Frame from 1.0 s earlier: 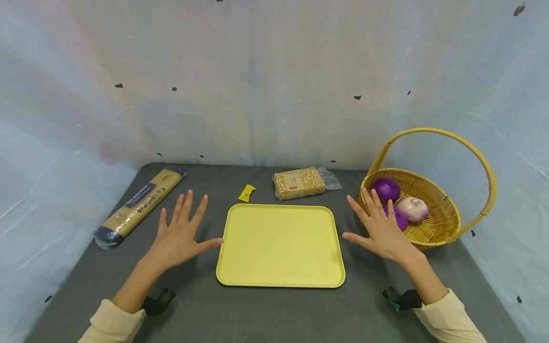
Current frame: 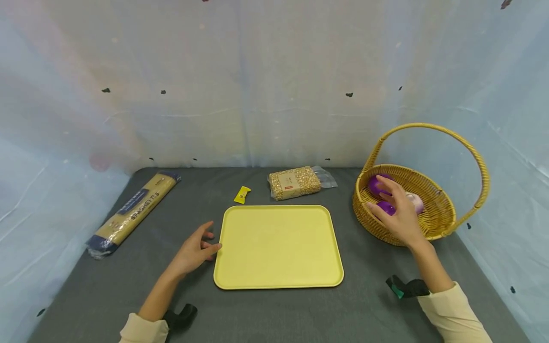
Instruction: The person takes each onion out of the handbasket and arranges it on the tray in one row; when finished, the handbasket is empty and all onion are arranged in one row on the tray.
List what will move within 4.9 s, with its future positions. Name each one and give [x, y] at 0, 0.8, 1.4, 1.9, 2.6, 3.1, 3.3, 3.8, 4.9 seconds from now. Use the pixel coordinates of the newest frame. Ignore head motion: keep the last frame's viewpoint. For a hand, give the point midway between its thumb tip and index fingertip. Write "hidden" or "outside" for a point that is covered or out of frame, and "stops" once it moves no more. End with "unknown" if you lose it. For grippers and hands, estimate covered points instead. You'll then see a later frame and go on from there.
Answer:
right hand: [371, 193] [388, 181] [392, 171] [395, 164] [399, 158] [400, 157] [399, 158] [399, 158] [393, 161]

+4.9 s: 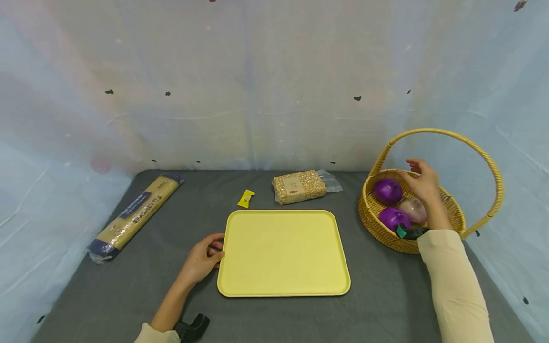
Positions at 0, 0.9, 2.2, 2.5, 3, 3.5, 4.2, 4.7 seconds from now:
purple onion: [389, 191] [389, 191] [388, 191] [388, 191] [391, 188] [394, 182] [388, 177] [367, 177]
right hand: [401, 165] [397, 168] [381, 187] [381, 188] [384, 184] [389, 176] [385, 173] [363, 174]

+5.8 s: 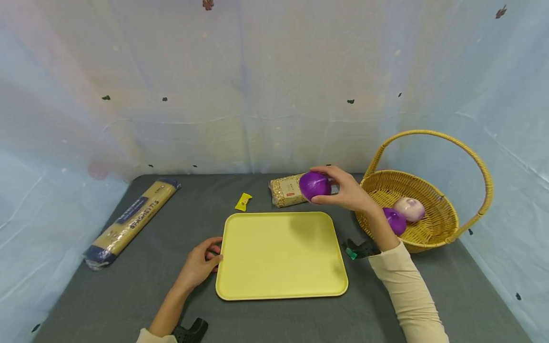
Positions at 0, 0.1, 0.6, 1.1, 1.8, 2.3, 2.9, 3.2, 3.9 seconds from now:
purple onion: [315, 187] [311, 188] [297, 194] [283, 201] [267, 210] [257, 218] [250, 222] [246, 225] [242, 230]
right hand: [310, 186] [306, 188] [291, 194] [276, 200] [259, 210] [248, 218] [241, 222] [237, 225] [233, 229]

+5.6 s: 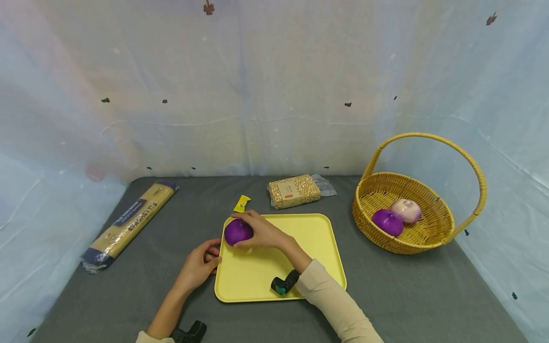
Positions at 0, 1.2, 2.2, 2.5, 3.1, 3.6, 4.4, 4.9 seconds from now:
right hand: [229, 231] [231, 228] [251, 215] [261, 209] [281, 201] [302, 191] [357, 181] [366, 178]

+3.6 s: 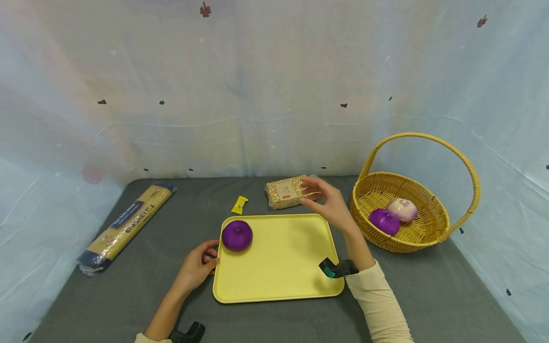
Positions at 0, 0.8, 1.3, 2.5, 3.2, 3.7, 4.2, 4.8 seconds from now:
right hand: [299, 191] [354, 180] [362, 177] [383, 175] [393, 174] [397, 175] [401, 177] [398, 184]

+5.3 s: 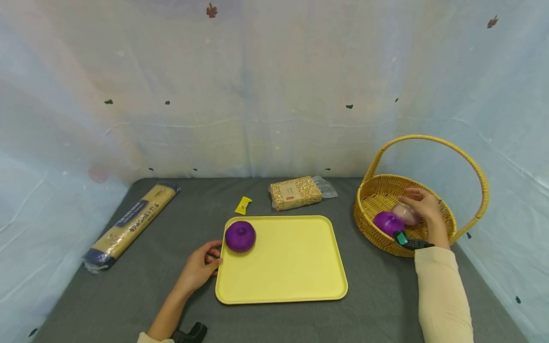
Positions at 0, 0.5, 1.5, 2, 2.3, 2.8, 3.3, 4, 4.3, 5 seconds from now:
pale pink onion: [407, 213] [406, 213] [405, 212] [404, 199] [402, 195] [393, 193] [373, 197] [342, 198] [332, 198] [309, 207]
right hand: [401, 194] [396, 200] [395, 202] [394, 189] [392, 185] [383, 185] [362, 190] [330, 193] [320, 194] [297, 204]

